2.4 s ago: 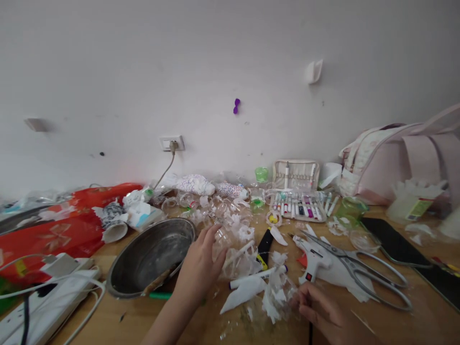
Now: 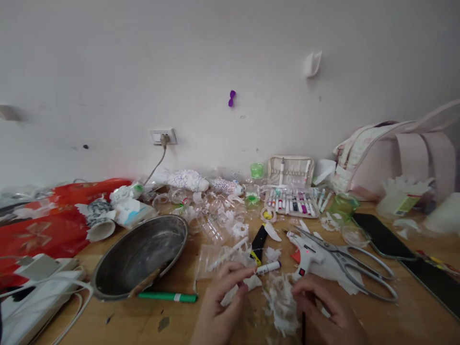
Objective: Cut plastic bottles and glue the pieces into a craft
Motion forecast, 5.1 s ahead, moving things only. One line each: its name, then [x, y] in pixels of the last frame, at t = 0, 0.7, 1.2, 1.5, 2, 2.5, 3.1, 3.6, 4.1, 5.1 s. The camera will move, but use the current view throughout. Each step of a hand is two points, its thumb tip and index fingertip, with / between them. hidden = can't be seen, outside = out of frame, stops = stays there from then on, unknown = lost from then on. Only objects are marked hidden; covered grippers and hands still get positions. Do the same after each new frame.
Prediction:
cut clear bottle top with white paper scraps: [282, 302] [272, 318] [271, 329] [257, 306] [260, 284] [260, 289] [269, 294] [273, 295] [276, 284] [292, 262]
left hand: [245, 285]/[257, 273] [258, 336]/[281, 314] outside/[250, 290] [262, 337]/[243, 280] [267, 312]/[257, 262] [271, 330]/[252, 279] [256, 283]/[257, 291] [258, 279]/[252, 295] [248, 280]/[249, 293] [246, 272]/[248, 276]
right hand: [296, 293]/[293, 293] [283, 317]/[277, 326] [291, 312]/[278, 304] [321, 302]/[312, 294] [348, 269]/[345, 263] [321, 273]/[313, 258] [276, 314]/[268, 269] [279, 314]/[268, 272] [289, 290]/[276, 268] [306, 252]/[290, 247]

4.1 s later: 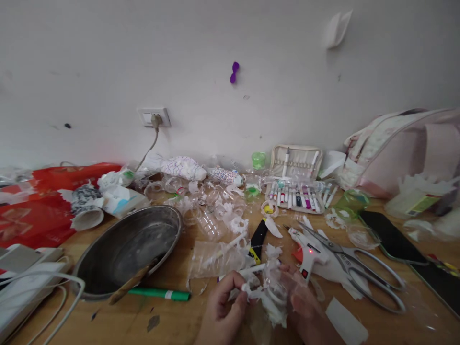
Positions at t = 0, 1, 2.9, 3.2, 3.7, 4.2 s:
cut clear bottle top with white paper scraps: [278, 291] [298, 268] [274, 300] [284, 296] [271, 286] [264, 304]
left hand: [248, 289]/[247, 300] [245, 276]/[246, 278] [256, 286]/[250, 299] [249, 277]/[244, 291] [262, 303]/[259, 278] [254, 289]/[259, 288]
right hand: [292, 298]/[276, 269] [316, 259]/[296, 250] unknown

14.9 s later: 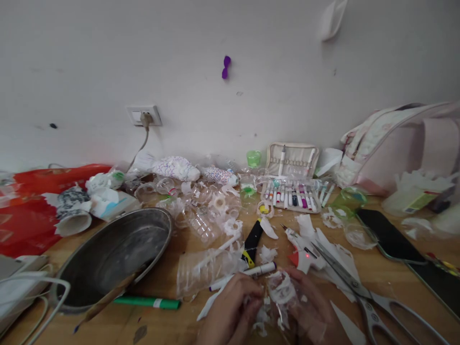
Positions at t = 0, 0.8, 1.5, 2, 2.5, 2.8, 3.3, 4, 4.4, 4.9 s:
cut clear bottle top with white paper scraps: [289, 296] [278, 306] [275, 309] [277, 314] [281, 311] [279, 311] [277, 311] [276, 310] [276, 310] [287, 298]
left hand: [255, 301]/[261, 302] [248, 302]/[257, 312] [242, 310]/[253, 313] [240, 317]/[252, 317] [253, 306]/[265, 302] [252, 305]/[262, 311] [245, 316]/[256, 317] [253, 300]/[258, 309] [246, 301]/[256, 310] [257, 314]/[259, 328]

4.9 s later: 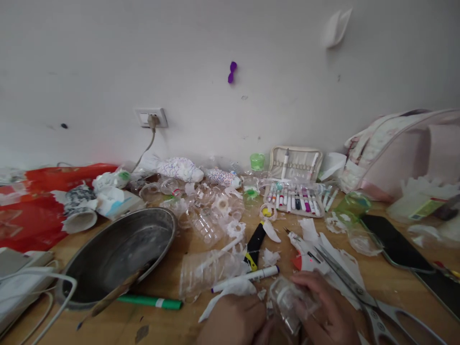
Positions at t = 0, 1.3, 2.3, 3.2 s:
clear ribbed plastic bottle body: [212, 271] [233, 233] [232, 248] [235, 249]
cut clear bottle top with white paper scraps: [290, 303] [291, 270] [274, 297] [272, 297]
left hand: [259, 319]/[261, 333] [223, 238]/[239, 238] [229, 260]/[248, 253] [224, 264]/[253, 254]
right hand: [297, 300]/[294, 283] [306, 266]/[298, 246] [275, 309]/[288, 277] [265, 314]/[276, 270]

